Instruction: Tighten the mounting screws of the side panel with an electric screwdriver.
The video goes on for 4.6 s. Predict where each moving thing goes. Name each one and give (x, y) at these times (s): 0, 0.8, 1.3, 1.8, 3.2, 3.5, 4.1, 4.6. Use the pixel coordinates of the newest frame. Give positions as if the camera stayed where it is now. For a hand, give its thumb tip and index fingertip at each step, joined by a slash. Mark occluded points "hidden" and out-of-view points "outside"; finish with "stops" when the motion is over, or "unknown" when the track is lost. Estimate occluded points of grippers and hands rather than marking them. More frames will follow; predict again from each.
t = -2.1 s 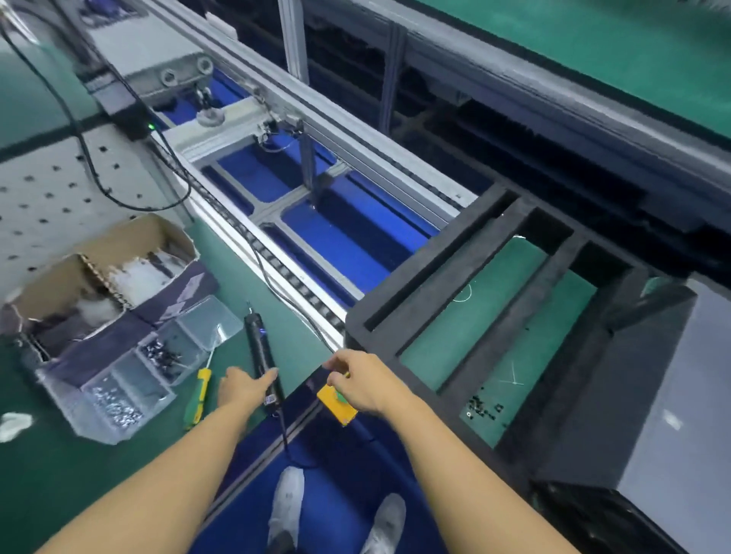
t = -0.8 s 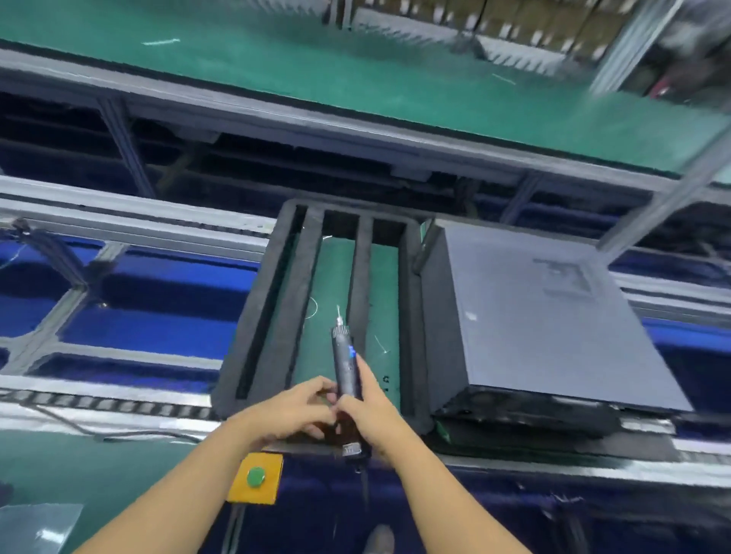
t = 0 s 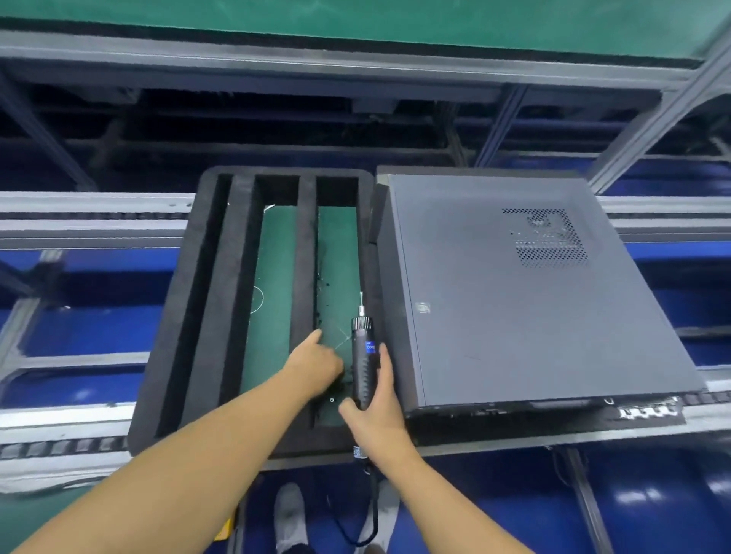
black electric screwdriver: (363, 377) (365, 380) (360, 377) (325, 360) (302, 385) (303, 389) (495, 434) outside
small screw: hidden hidden hidden hidden (256, 314) (260, 311) (480, 303) outside
left hand: (318, 367)/(321, 369) (336, 374)/(338, 375) (342, 346)/(342, 350) (287, 298)/(277, 293) (252, 316)/(260, 314) (256, 310)/(261, 309) (479, 297)/(494, 301) (668, 417)/(649, 367)
right hand: (345, 402)/(377, 342) (346, 400)/(384, 345) (342, 400)/(373, 339) (312, 397)/(331, 323) (303, 430)/(291, 341) (301, 430)/(294, 339) (468, 468)/(512, 374) outside

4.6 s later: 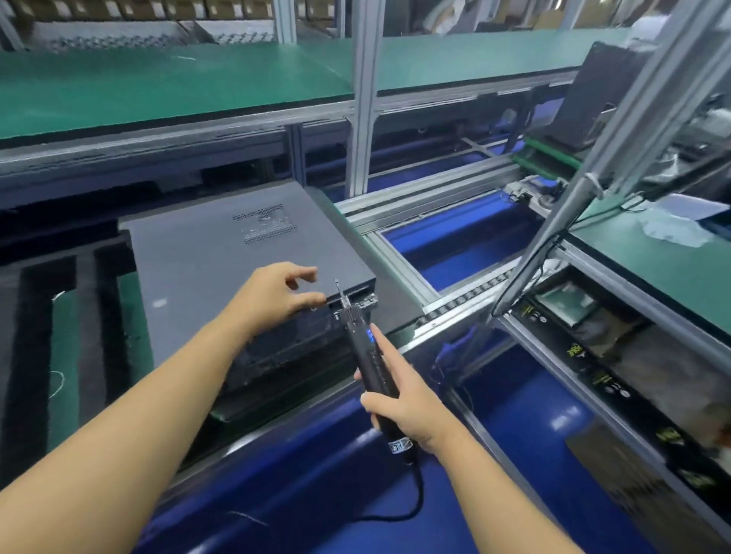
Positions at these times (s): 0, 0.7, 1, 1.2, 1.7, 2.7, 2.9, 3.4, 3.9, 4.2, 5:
black electric screwdriver: (373, 375) (400, 377) (400, 366) (398, 361) (403, 358) (403, 352) (403, 352) (403, 357) (249, 317) (137, 305) (106, 302)
small screw: (337, 282) (367, 302) (367, 291) (365, 289) (369, 286) (367, 286) (367, 286) hidden hidden hidden hidden
left hand: (324, 296)/(316, 274) (338, 296)/(327, 271) (354, 291)/(367, 263) (354, 288)/(371, 269) (363, 285)/(373, 267) (359, 288)/(371, 268) (359, 288)/(372, 267) (363, 289)/(370, 271) (143, 273)/(164, 258) (113, 335)/(127, 332) (153, 393)/(172, 384)
right hand: (362, 398)/(368, 326) (389, 398)/(395, 336) (388, 386)/(394, 325) (386, 383)/(392, 323) (391, 379)/(396, 320) (396, 370)/(394, 318) (395, 371)/(394, 317) (395, 379)/(390, 317) (236, 343)/(235, 278) (115, 329)/(130, 269) (83, 317)/(111, 264)

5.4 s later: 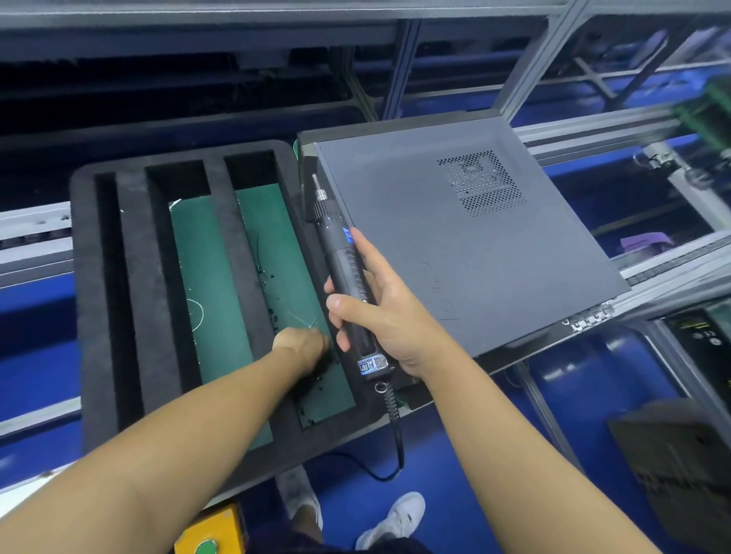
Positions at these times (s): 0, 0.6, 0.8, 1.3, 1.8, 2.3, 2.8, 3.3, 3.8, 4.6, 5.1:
black electric screwdriver: (347, 281) (352, 284) (350, 284) (354, 284) (368, 286) (406, 342) (491, 429) (552, 465) (598, 465) (592, 492) (564, 489)
small screw: hidden hidden hidden hidden hidden (308, 315) (364, 327) (422, 362) (494, 347) (557, 384) (531, 385)
left hand: (305, 347)/(314, 341) (312, 349)/(318, 340) (314, 353)/(322, 345) (324, 348)/(326, 343) (311, 323)/(315, 318) (304, 315)/(318, 300) (359, 327)/(368, 320) (416, 356)/(428, 360) (496, 340)/(507, 341) (470, 360)/(457, 305) (466, 350)/(456, 300)
right hand: (325, 301)/(345, 233) (328, 304)/(346, 234) (327, 305)/(344, 234) (334, 306)/(349, 236) (348, 302)/(353, 237) (397, 373)/(377, 288) (491, 477)/(450, 375) (557, 515)/(508, 401) (588, 507)/(564, 402) (581, 525)/(573, 425) (554, 520)/(547, 422)

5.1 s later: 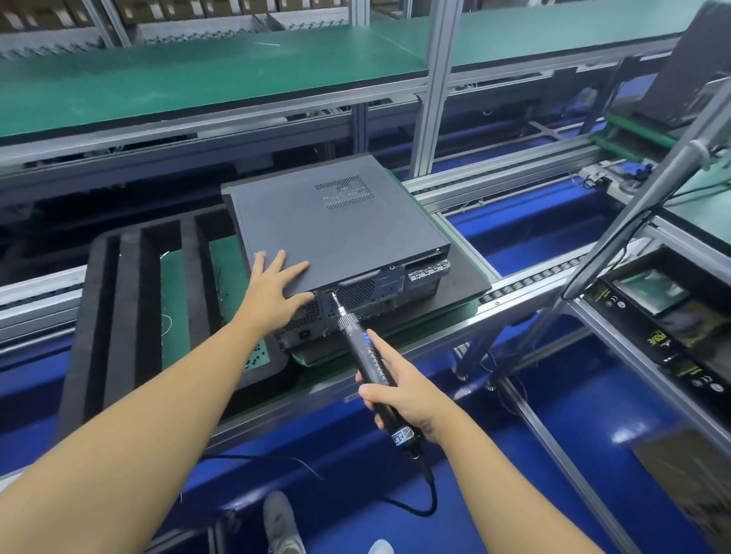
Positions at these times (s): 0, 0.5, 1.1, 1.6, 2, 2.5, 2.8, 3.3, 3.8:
black electric screwdriver: (375, 375) (365, 367) (367, 364) (364, 366) (362, 363) (365, 370) (367, 366) (280, 364) (56, 462)
left hand: (311, 291)/(305, 260) (311, 291)/(304, 259) (312, 290)/(305, 259) (312, 290)/(304, 259) (313, 290)/(304, 259) (321, 292)/(305, 260) (323, 285)/(305, 262) (213, 339)/(219, 328) (21, 492)/(43, 443)
right hand: (358, 392)/(365, 330) (351, 384)/(356, 324) (353, 382)/(359, 321) (346, 379)/(353, 323) (342, 376)/(350, 322) (347, 389)/(355, 319) (350, 384)/(359, 316) (269, 363)/(255, 339) (9, 487)/(17, 446)

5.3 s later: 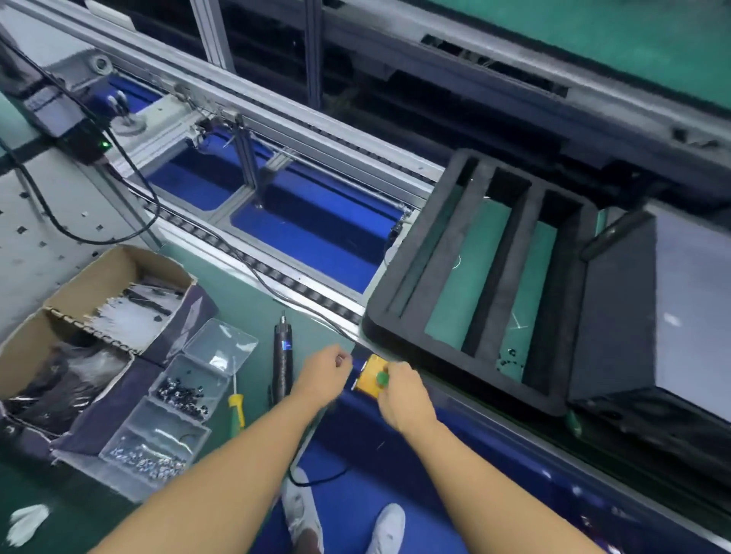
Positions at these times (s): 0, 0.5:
left hand: (346, 358)/(348, 362) (351, 384)/(353, 377)
right hand: (391, 390)/(383, 378) (397, 413)/(387, 373)

